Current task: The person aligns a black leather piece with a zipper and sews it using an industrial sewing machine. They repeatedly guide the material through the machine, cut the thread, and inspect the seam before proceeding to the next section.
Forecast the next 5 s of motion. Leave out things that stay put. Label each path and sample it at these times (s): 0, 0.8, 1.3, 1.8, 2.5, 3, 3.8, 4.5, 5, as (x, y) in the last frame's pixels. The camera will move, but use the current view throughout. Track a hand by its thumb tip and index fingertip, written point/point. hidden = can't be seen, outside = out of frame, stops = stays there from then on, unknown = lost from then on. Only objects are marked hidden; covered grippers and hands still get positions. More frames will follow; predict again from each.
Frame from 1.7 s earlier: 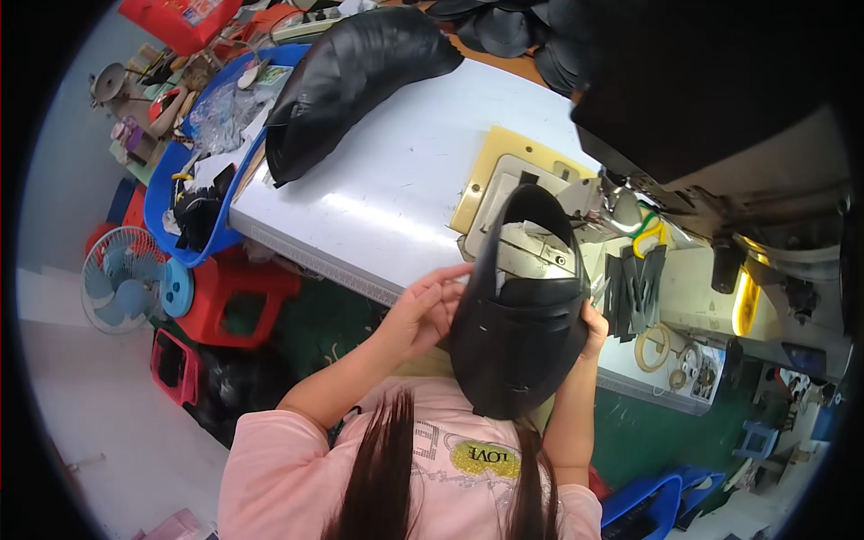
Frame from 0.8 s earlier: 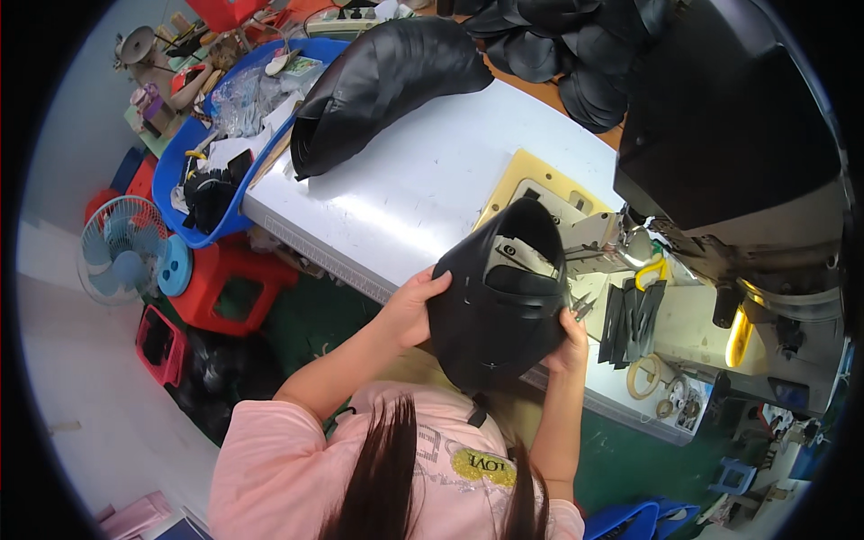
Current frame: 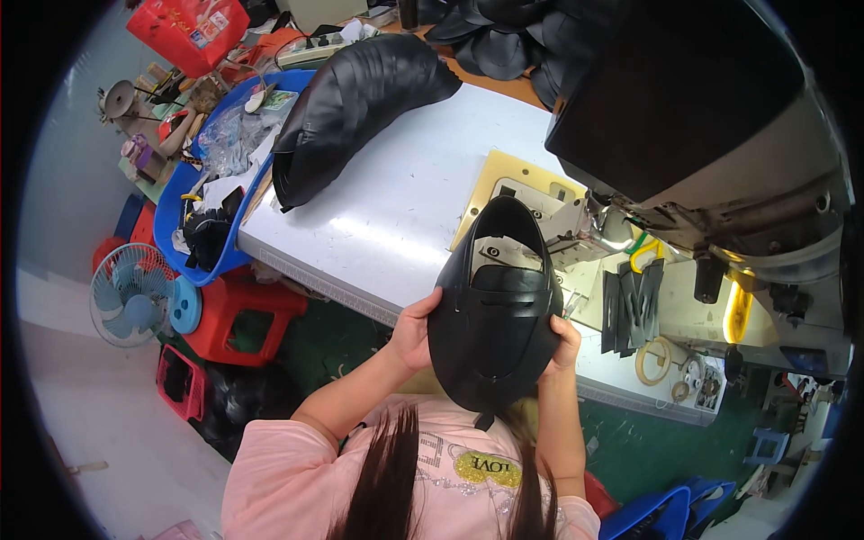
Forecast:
left hand: (434, 287)/(472, 289) (428, 286)/(468, 285) (423, 281)/(457, 278) (424, 277)/(458, 272) (422, 282)/(456, 284) (423, 280)/(454, 280) stops

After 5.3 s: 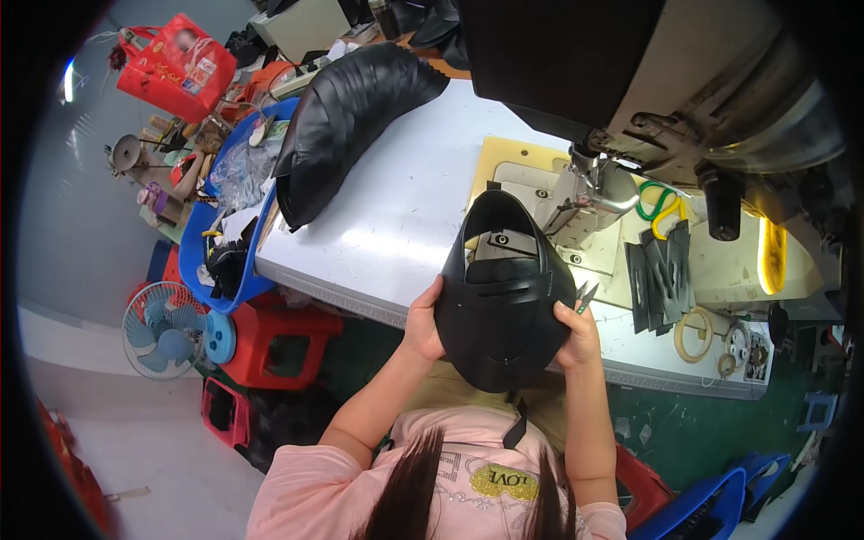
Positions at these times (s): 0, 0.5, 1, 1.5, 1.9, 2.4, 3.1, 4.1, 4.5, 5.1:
black leather shoe upper: (504, 298) (505, 297) (505, 298) (492, 294) (441, 309) (495, 314) (509, 280) (522, 308) stops
small thread snips: (583, 299) (583, 299) (584, 300) (579, 313) (621, 344) (585, 314) (598, 336) (565, 355) (561, 352) (561, 346)

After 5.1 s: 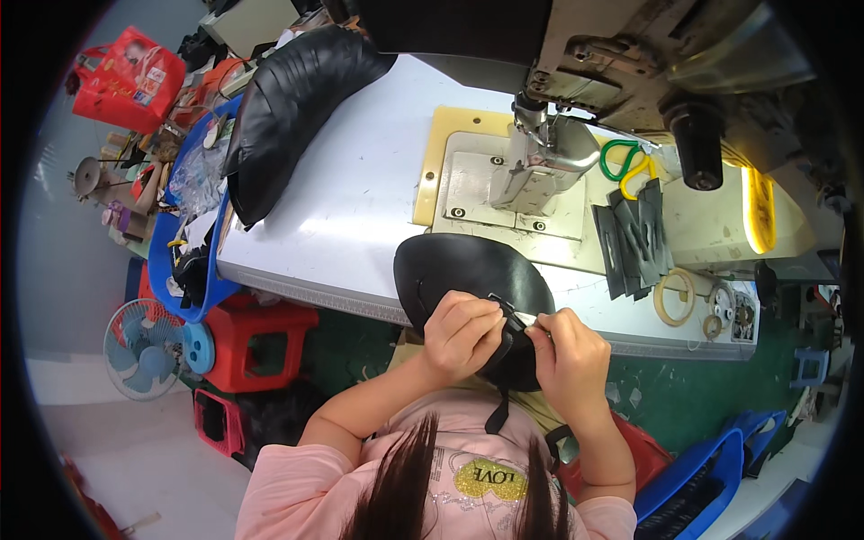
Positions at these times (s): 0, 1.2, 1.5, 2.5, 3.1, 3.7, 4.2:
black leather shoe upper: (481, 286) (473, 304) (472, 309) (465, 306) stops
small thread snips: (532, 320) (528, 310) (523, 320) (522, 318) (514, 316) stops
right hand: (532, 331)/(547, 327) (524, 318)/(543, 322) (524, 331)/(543, 334) (524, 322)/(542, 325) (516, 330)/(533, 334) (518, 326)/(536, 330) (515, 326)/(530, 333)

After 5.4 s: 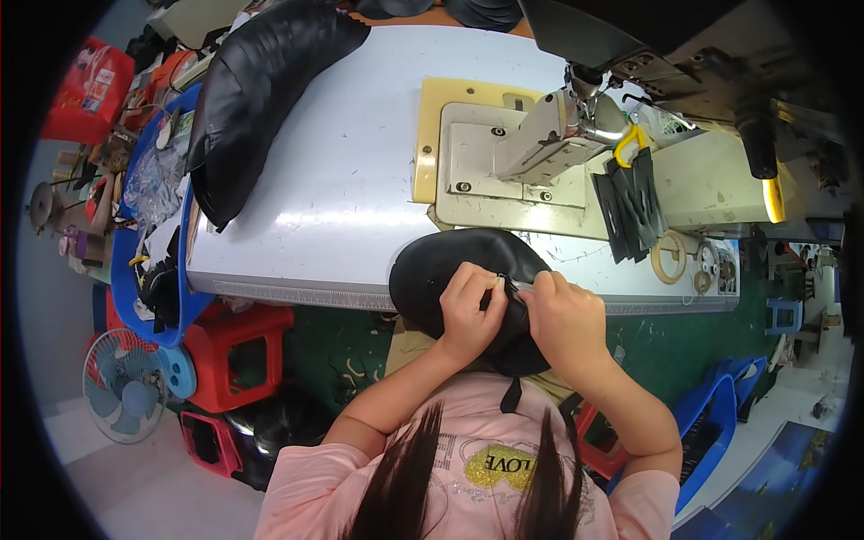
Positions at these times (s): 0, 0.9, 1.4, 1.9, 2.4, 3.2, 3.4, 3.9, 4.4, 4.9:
black leather shoe upper: (475, 289) (472, 290) (473, 290) (473, 291) (473, 291) (479, 297) (483, 296) (487, 310) (456, 320) (500, 345)
small thread snips: (525, 286) (521, 286) (517, 284) (515, 284) (513, 285) (520, 275) (532, 270) (566, 255) (557, 317) (569, 294)
left hand: (500, 283)/(498, 284) (491, 280)/(489, 283) (493, 281)/(491, 284) (491, 284)/(490, 286) (483, 278)/(481, 283) (459, 276)/(457, 280) (461, 277)/(462, 281) (482, 351)/(514, 301) (405, 261)/(424, 252) (523, 285)/(530, 259)
right hand: (528, 296)/(545, 298) (524, 296)/(542, 298) (521, 292)/(538, 296) (523, 299)/(532, 299) (517, 294)/(534, 296) (519, 287)/(542, 278) (518, 273)/(534, 253) (531, 253)/(515, 260) (514, 303)/(519, 284) (530, 287)/(546, 274)

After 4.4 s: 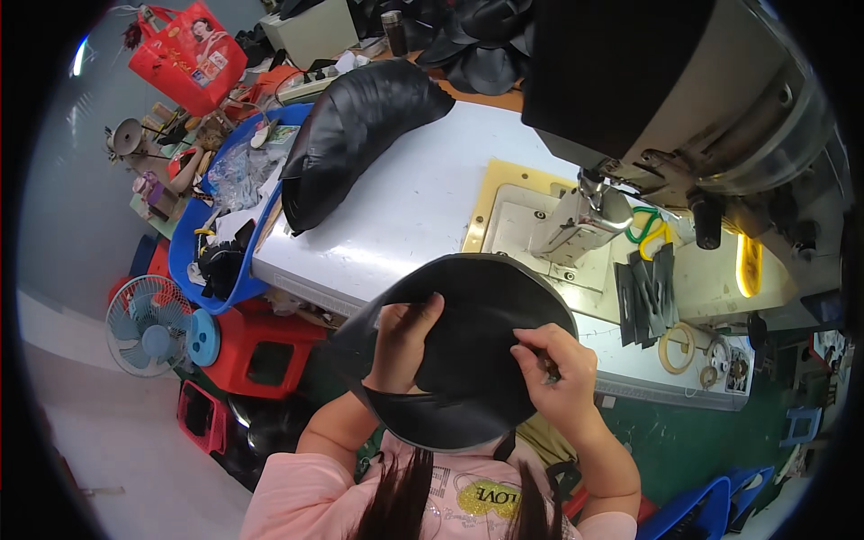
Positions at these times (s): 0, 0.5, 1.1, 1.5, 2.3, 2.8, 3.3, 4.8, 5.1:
black leather shoe upper: (466, 351) (497, 382) (515, 363) (557, 375) (551, 334) (546, 335) stops
small thread snips: (548, 367) (565, 355) (597, 347) (615, 342) (613, 349) (611, 346) (594, 350) (578, 353) (591, 352)
left hand: (439, 295)/(456, 295) (523, 333)/(536, 317) (513, 317)/(524, 311) (539, 368)/(549, 350) (533, 385)/(554, 371) (544, 383)/(557, 376) (543, 367)/(553, 365) stops
right hand: (516, 349)/(522, 333) (534, 343)/(548, 333) (543, 419)/(555, 421) (608, 348)/(575, 341) (575, 372)/(573, 338) (573, 368)/(575, 342) (569, 358)/(569, 339) (572, 356)/(571, 338) (577, 353)/(576, 335)

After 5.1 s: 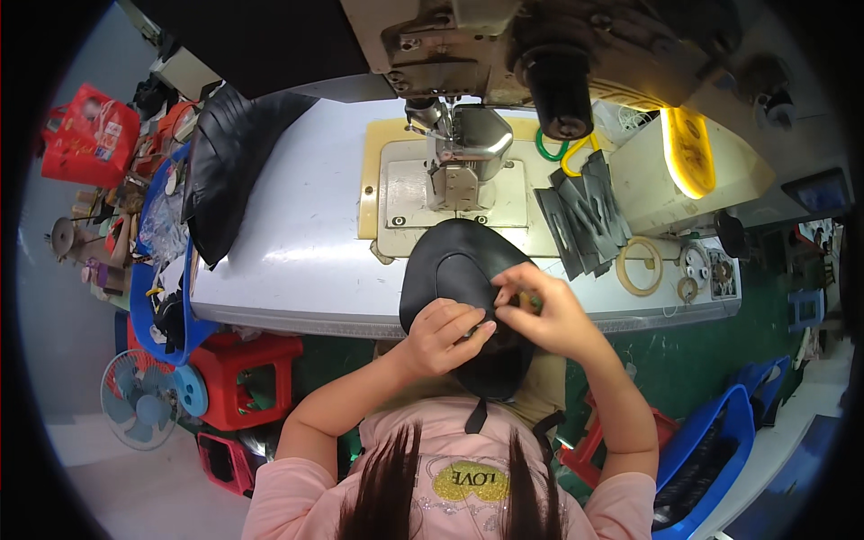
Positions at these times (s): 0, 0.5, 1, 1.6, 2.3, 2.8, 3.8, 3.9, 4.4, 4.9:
black leather shoe upper: (470, 297) (482, 304) (480, 312) (475, 314) (474, 315) (473, 315) (479, 299) (477, 300) (464, 294) (479, 293)
small thread snips: (529, 300) (560, 289) (555, 289) (553, 303) (554, 302) (553, 303) (589, 287) (588, 281) hidden hidden
left hand: (481, 333)/(487, 328) (470, 332)/(480, 321) (470, 356)/(448, 324) (464, 360)/(481, 345) (470, 364)/(487, 347) (472, 368)/(487, 350) (406, 324)/(448, 287) (396, 325)/(439, 286) (386, 308)/(419, 279) (404, 299)/(438, 272)
right hand: (513, 305)/(506, 285) (528, 311)/(520, 295) (515, 310)/(507, 298) (518, 335)/(504, 308) (518, 328)/(507, 307) (511, 342)/(505, 308) (548, 331)/(538, 263) (543, 332)/(532, 262) (531, 320)/(514, 264) (542, 319)/(529, 254)

